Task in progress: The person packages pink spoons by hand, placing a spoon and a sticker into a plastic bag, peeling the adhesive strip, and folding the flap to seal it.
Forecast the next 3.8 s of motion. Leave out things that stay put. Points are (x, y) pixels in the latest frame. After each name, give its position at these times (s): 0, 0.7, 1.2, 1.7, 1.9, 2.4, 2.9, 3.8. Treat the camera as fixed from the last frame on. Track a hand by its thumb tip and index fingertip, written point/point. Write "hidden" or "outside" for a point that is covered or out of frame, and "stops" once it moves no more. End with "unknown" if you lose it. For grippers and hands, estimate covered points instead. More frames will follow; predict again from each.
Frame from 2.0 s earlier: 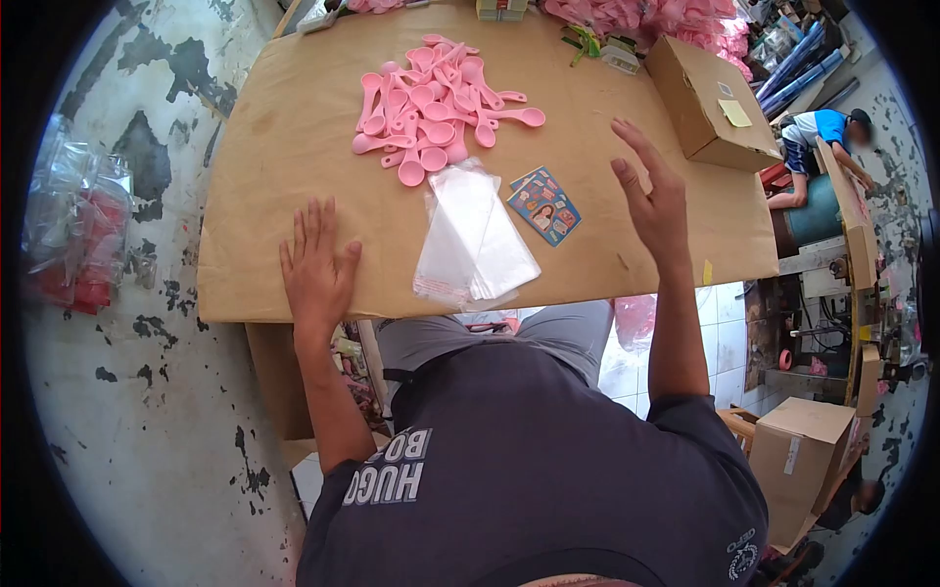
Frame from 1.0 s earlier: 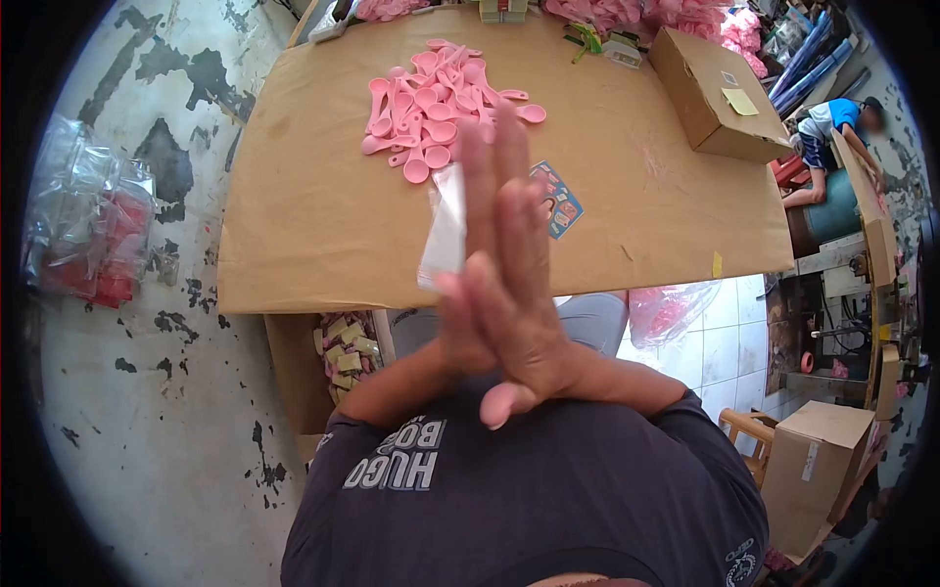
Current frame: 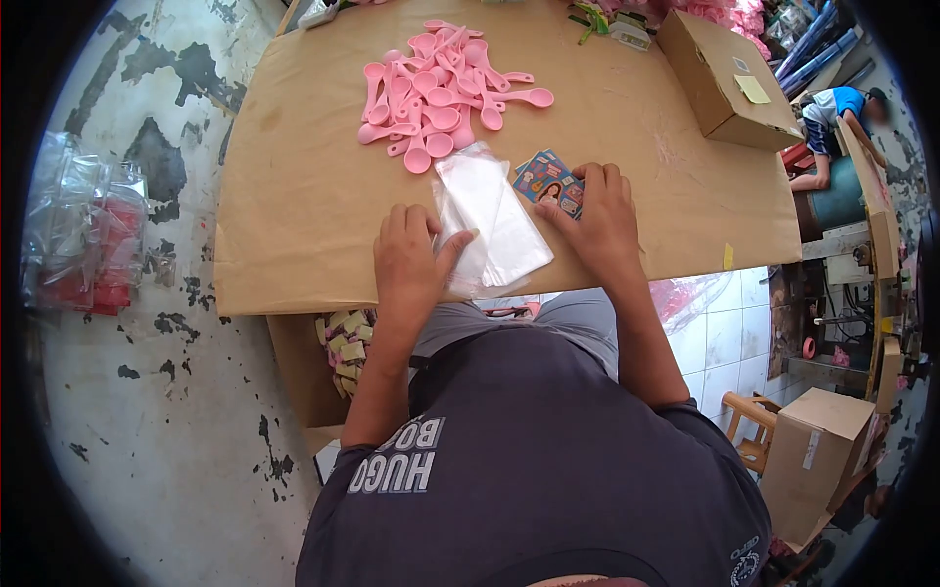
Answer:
clear plastic bag: (458, 220) (391, 197) (393, 205) (366, 196) (384, 194) (444, 215) (489, 241) (456, 237)
blue cartoon sticker sheet: (551, 185) (598, 179) (601, 191) (623, 191) (615, 190) (604, 195) (563, 254) (457, 245)
left hand: (461, 224)/(432, 225) (403, 208)/(397, 214) (395, 205)/(389, 203) (389, 207)/(383, 185) (394, 199)/(395, 183) (455, 197)/(457, 173) (496, 222)/(494, 188) (483, 242)/(481, 203)
right hand: (548, 200)/(583, 171) (602, 172)/(601, 161) (608, 174)/(604, 173) (633, 176)/(620, 173) (621, 183)/(614, 175) (607, 190)/(602, 179) (569, 245)/(556, 239) (522, 252)/(523, 249)

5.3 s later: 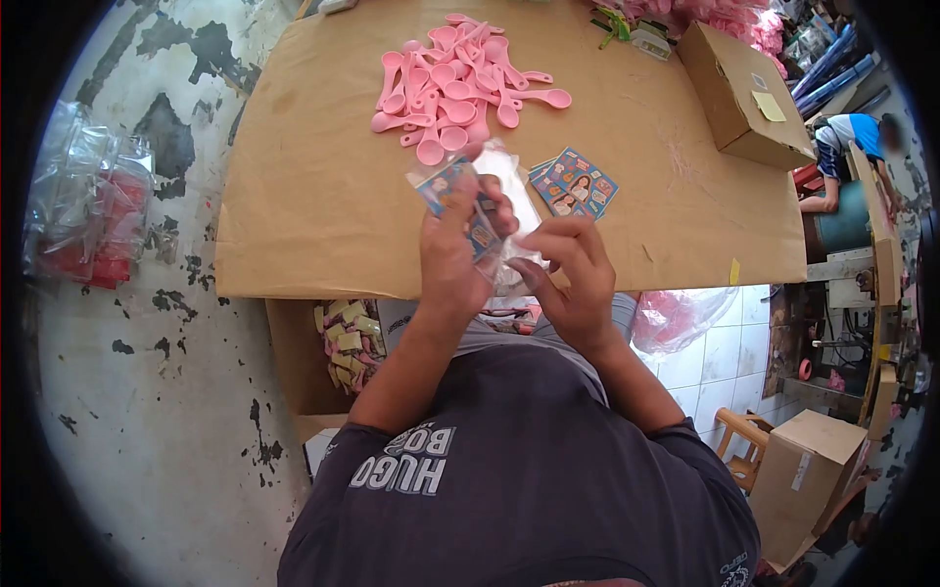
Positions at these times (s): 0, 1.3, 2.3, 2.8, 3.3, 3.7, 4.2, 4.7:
clear plastic bag: (467, 214) (367, 238) (373, 235) stops
blue cartoon sticker sheet: (461, 208) (364, 234) (372, 234) (368, 226) stops
pink plastic spoon: (505, 63) (553, 50) (651, 173) hidden hidden hidden hidden hidden
left hand: (462, 176)/(477, 149) (344, 209)/(367, 190) (350, 205)/(366, 183) stops
right hand: (525, 250)/(542, 224) (577, 67)/(578, 55) (645, 193)/(647, 187) unknown

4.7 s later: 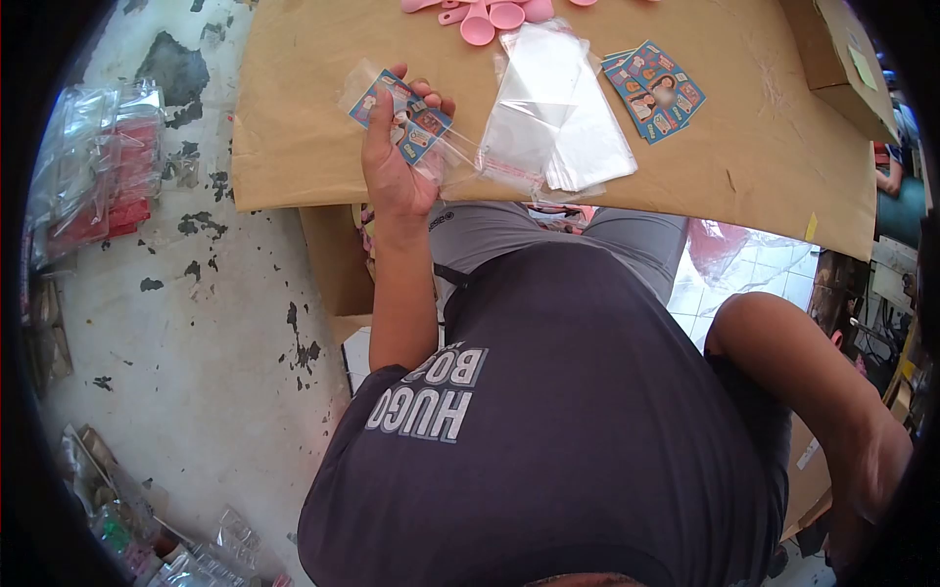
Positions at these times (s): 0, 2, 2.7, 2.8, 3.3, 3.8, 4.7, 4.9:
pink plastic spoon: hidden hidden (770, 151) (757, 146) (741, 144) stops

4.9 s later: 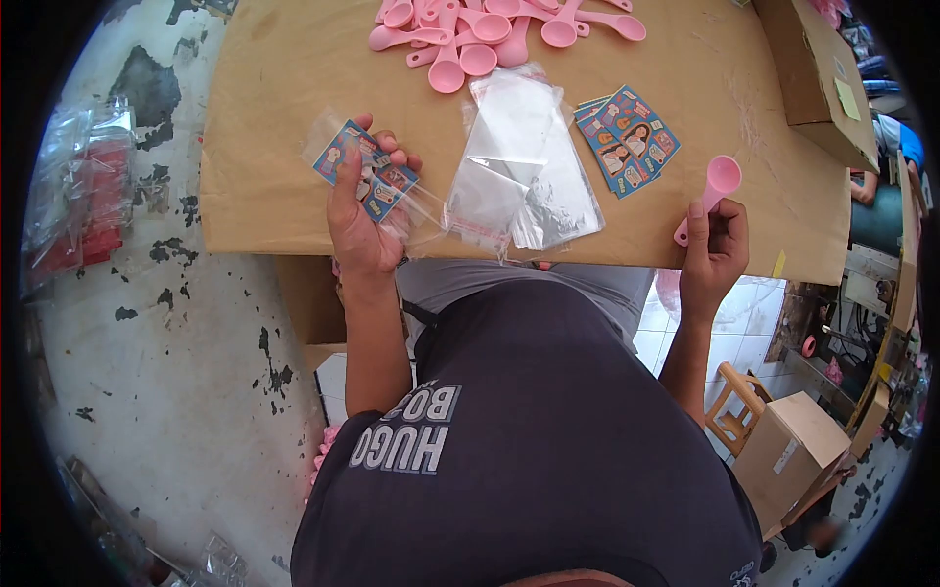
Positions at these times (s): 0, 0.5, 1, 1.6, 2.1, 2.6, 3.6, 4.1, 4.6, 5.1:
clear plastic bag: (372, 175) (371, 174) (373, 177) (372, 176) (372, 176) (373, 178) (408, 120) (485, 135) (513, 170) (525, 174)
blue cartoon sticker sheet: (366, 170) (365, 171) (367, 172) (367, 171) (367, 170) (366, 172) (404, 114) (475, 125) (502, 146) (522, 166)
pink plastic spoon: (709, 198) (710, 200) (709, 201) (711, 202) (736, 211) (744, 205) (579, 231) (540, 199) (553, 225) (565, 210)
right hand: (698, 200)/(702, 205) (700, 201)/(704, 207) (698, 204)/(704, 211) (698, 204)/(703, 213) (725, 214)/(727, 212) (729, 214)/(736, 207) (609, 260)/(595, 228) (605, 247)/(589, 207) (594, 235)/(583, 197) (586, 244)/(601, 201)

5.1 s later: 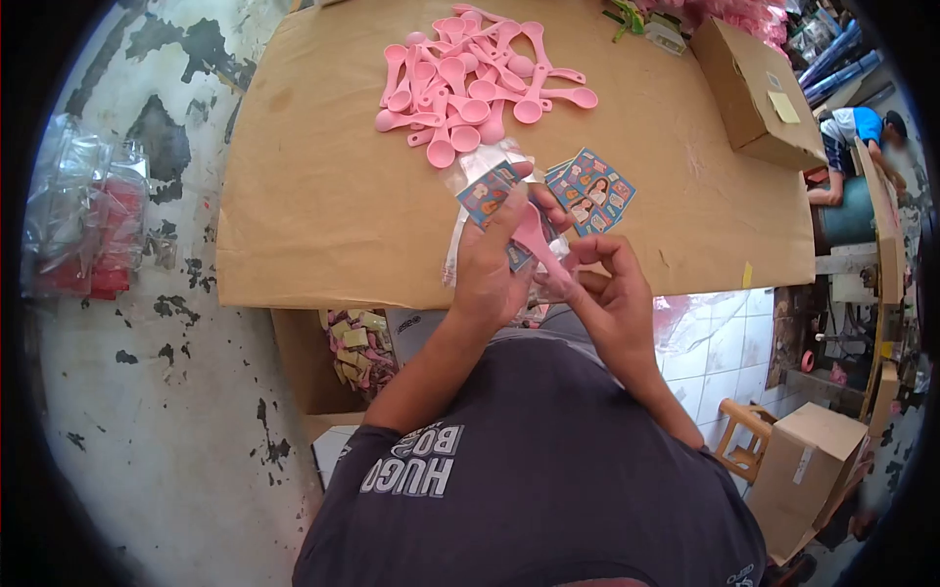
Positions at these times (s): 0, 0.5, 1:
clear plastic bag: (508, 223) (508, 226) (526, 230)
blue cartoon sticker sheet: (505, 216) (503, 213) (523, 222)
pink plastic spoon: (542, 248) (523, 234) (519, 212)
left hand: (506, 184)/(520, 161) (505, 187)/(516, 160) (525, 199)/(547, 178)
right hand: (562, 275)/(571, 240) (571, 281)/(576, 240) (557, 257)/(590, 234)

